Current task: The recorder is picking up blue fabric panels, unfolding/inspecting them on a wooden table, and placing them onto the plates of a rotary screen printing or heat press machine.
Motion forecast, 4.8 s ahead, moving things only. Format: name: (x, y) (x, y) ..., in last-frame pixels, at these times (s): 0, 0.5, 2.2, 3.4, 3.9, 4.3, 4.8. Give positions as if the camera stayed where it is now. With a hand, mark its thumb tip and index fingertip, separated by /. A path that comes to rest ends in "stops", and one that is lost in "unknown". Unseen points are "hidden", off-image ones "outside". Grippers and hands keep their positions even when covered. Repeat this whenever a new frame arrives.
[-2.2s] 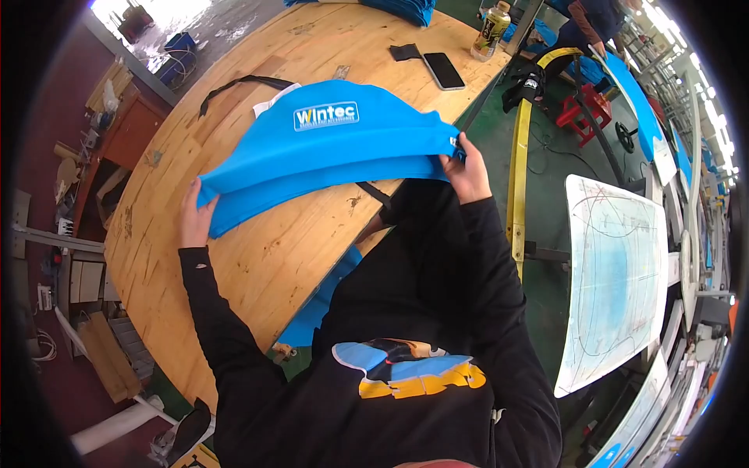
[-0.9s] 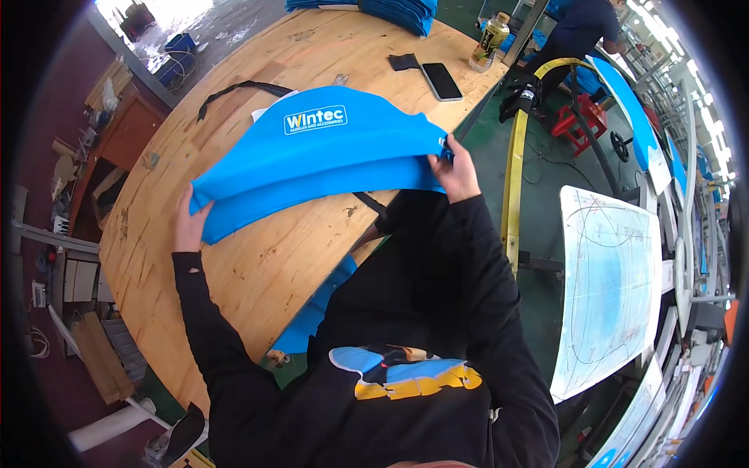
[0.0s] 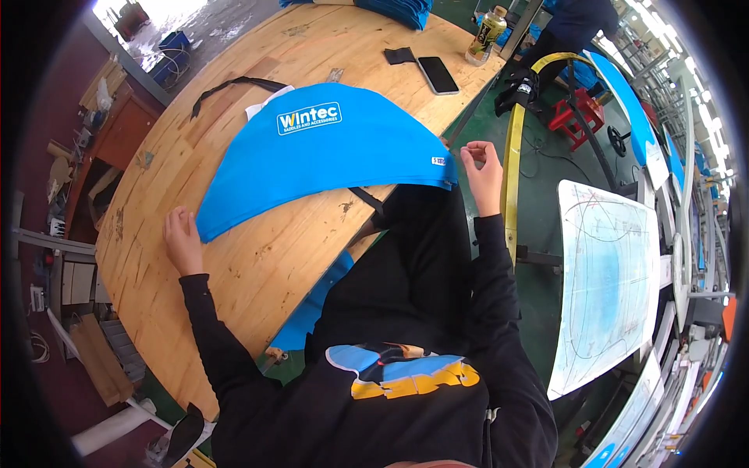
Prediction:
blue Wintec fabric panel: (603, 455) (603, 455) (603, 455) (591, 288) (592, 261) (395, 305) (301, 113)
left hand: (189, 212)/(183, 208) (251, 202)/(230, 163) unknown
right hand: (462, 150)/(468, 145) (415, 164)/(428, 122) unknown

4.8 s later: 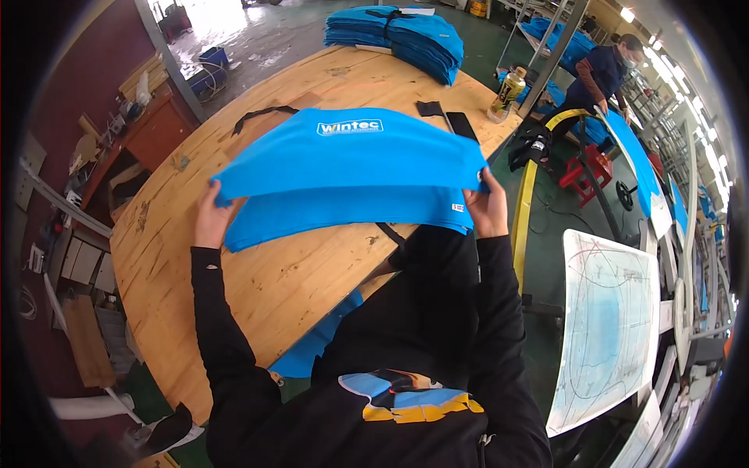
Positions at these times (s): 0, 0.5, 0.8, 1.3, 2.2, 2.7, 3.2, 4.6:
blue Wintec fabric panel: (349, 147) (351, 171) (350, 178) (357, 177) stops
blue Wintec fabric panel: outside outside outside outside outside outside outside (589, 336)
left hand: (211, 183)/(215, 178) (234, 210)/(236, 210) (234, 221)/(230, 215) (116, 229)/(101, 253) (274, 171)/(264, 172) (322, 141)/(333, 133) (202, 240)/(203, 222) (591, 295)/(589, 292)
right hand: (486, 167)/(479, 162) (475, 186)/(469, 183) (469, 203)/(471, 195) (488, 214)/(488, 207) (455, 251)/(457, 242) (452, 251)/(453, 245) (461, 257)/(464, 246) (593, 389)/(589, 392)

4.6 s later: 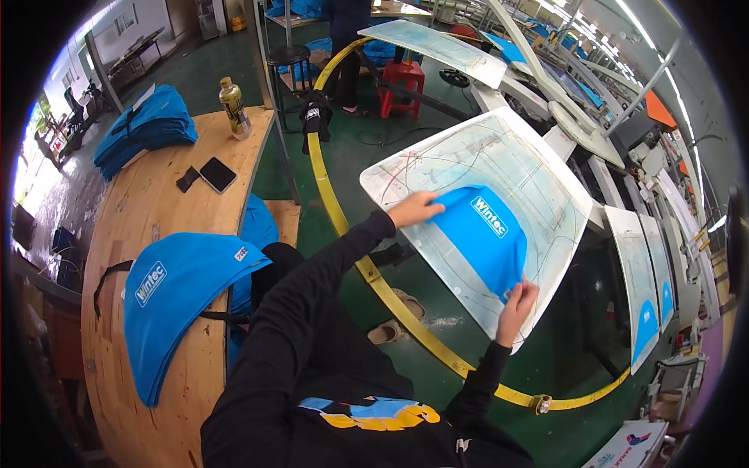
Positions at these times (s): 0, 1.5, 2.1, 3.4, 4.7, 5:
blue Wintec fabric panel: (477, 234) (148, 302) (158, 299) (171, 291) stops
left hand: (437, 206)/(435, 204) (122, 378)/(126, 373) (136, 386)/(139, 387) (179, 338)/(164, 322) (231, 320)/(225, 301) (228, 321)/(218, 301)
right hand: (519, 282)/(519, 286) (235, 224)/(232, 230) (245, 233)/(246, 226) (220, 340)/(198, 331) (223, 361)/(207, 353) (224, 359)/(206, 352)

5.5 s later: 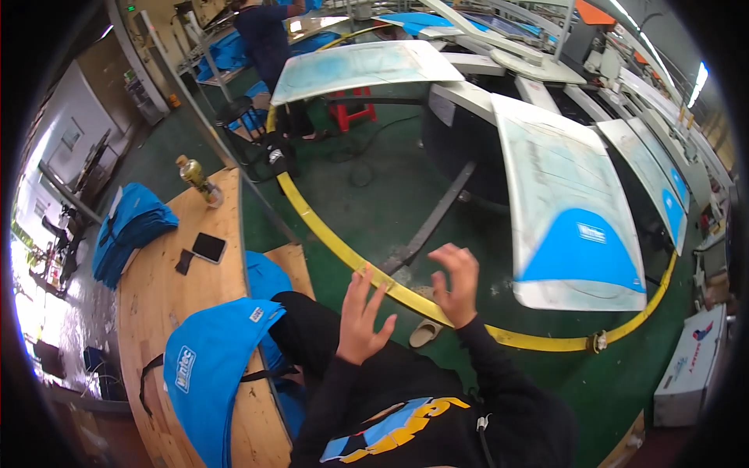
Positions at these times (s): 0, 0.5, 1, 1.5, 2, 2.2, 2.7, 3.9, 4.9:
blue Wintec fabric panel: (583, 252) (479, 207) (470, 195) (444, 230) (294, 418) (220, 432) (184, 382) (203, 372) (209, 370)
left hand: (392, 313)/(378, 279) (384, 195)/(376, 179) (396, 179)/(393, 172) (425, 258)/(423, 245) (214, 434)/(203, 410) (166, 458)/(154, 441) (189, 463)/(179, 454) outside (194, 423)/(180, 425)
right hand: (438, 276)/(439, 257) (551, 268)/(561, 261) (521, 221)/(522, 223) (466, 245)/(466, 245) (356, 291)/(357, 279) (242, 286)/(234, 269) (231, 291)/(227, 279) (273, 289)/(270, 278) (205, 354)/(188, 335)

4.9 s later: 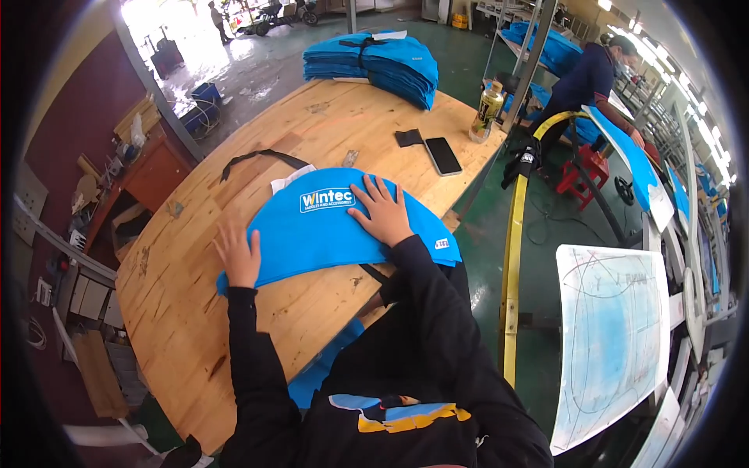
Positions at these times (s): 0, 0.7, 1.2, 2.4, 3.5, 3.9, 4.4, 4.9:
blue Wintec fabric panel: hidden hidden hidden hidden (589, 340) (600, 342) (456, 355) (322, 212)
left hand: (255, 232)/(239, 217) (367, 291)/(367, 264) (362, 294)/(363, 271) (537, 291)/(559, 275) (580, 270)/(576, 263) (583, 369)/(575, 364) (335, 292)/(357, 287) (161, 245)/(170, 233)
right hand: (350, 210)/(354, 183) (324, 327)/(311, 311) (322, 327)/(310, 314) (527, 342)/(535, 328) (581, 415)/(586, 418) (596, 366)/(601, 362) (561, 336)/(564, 328) (477, 183)/(481, 173)

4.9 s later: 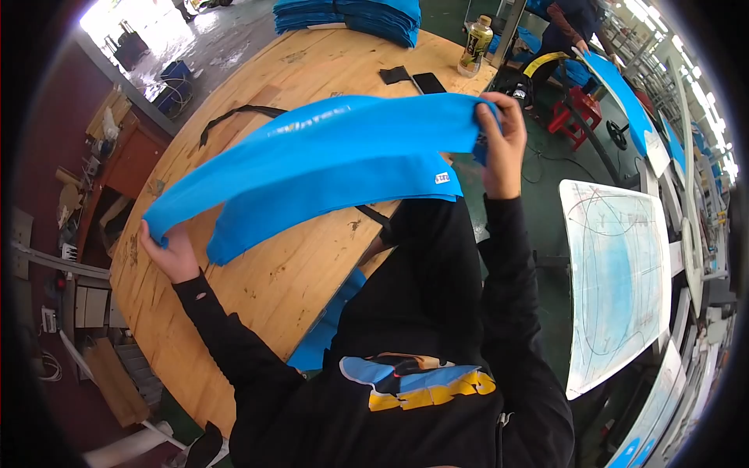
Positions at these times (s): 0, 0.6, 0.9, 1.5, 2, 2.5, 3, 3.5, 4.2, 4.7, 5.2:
blue Wintec fabric panel: (316, 138) (322, 160) stops
left hand: (148, 225)/(155, 210) (208, 233)/(213, 233) (207, 238)/(212, 241) (293, 200)/(279, 178) (283, 221)/(269, 196) (284, 230)/(264, 208) (372, 224)/(374, 198) (370, 220)/(372, 200) (369, 220)/(373, 202) (525, 206)/(541, 190) (575, 214)/(578, 194)
right hand: (477, 110)/(481, 100) (441, 148)/(442, 143) (446, 156)/(447, 152) (426, 163)/(429, 147) (387, 181)/(387, 154) (396, 194)/(399, 165) (389, 199)/(387, 174) unknown

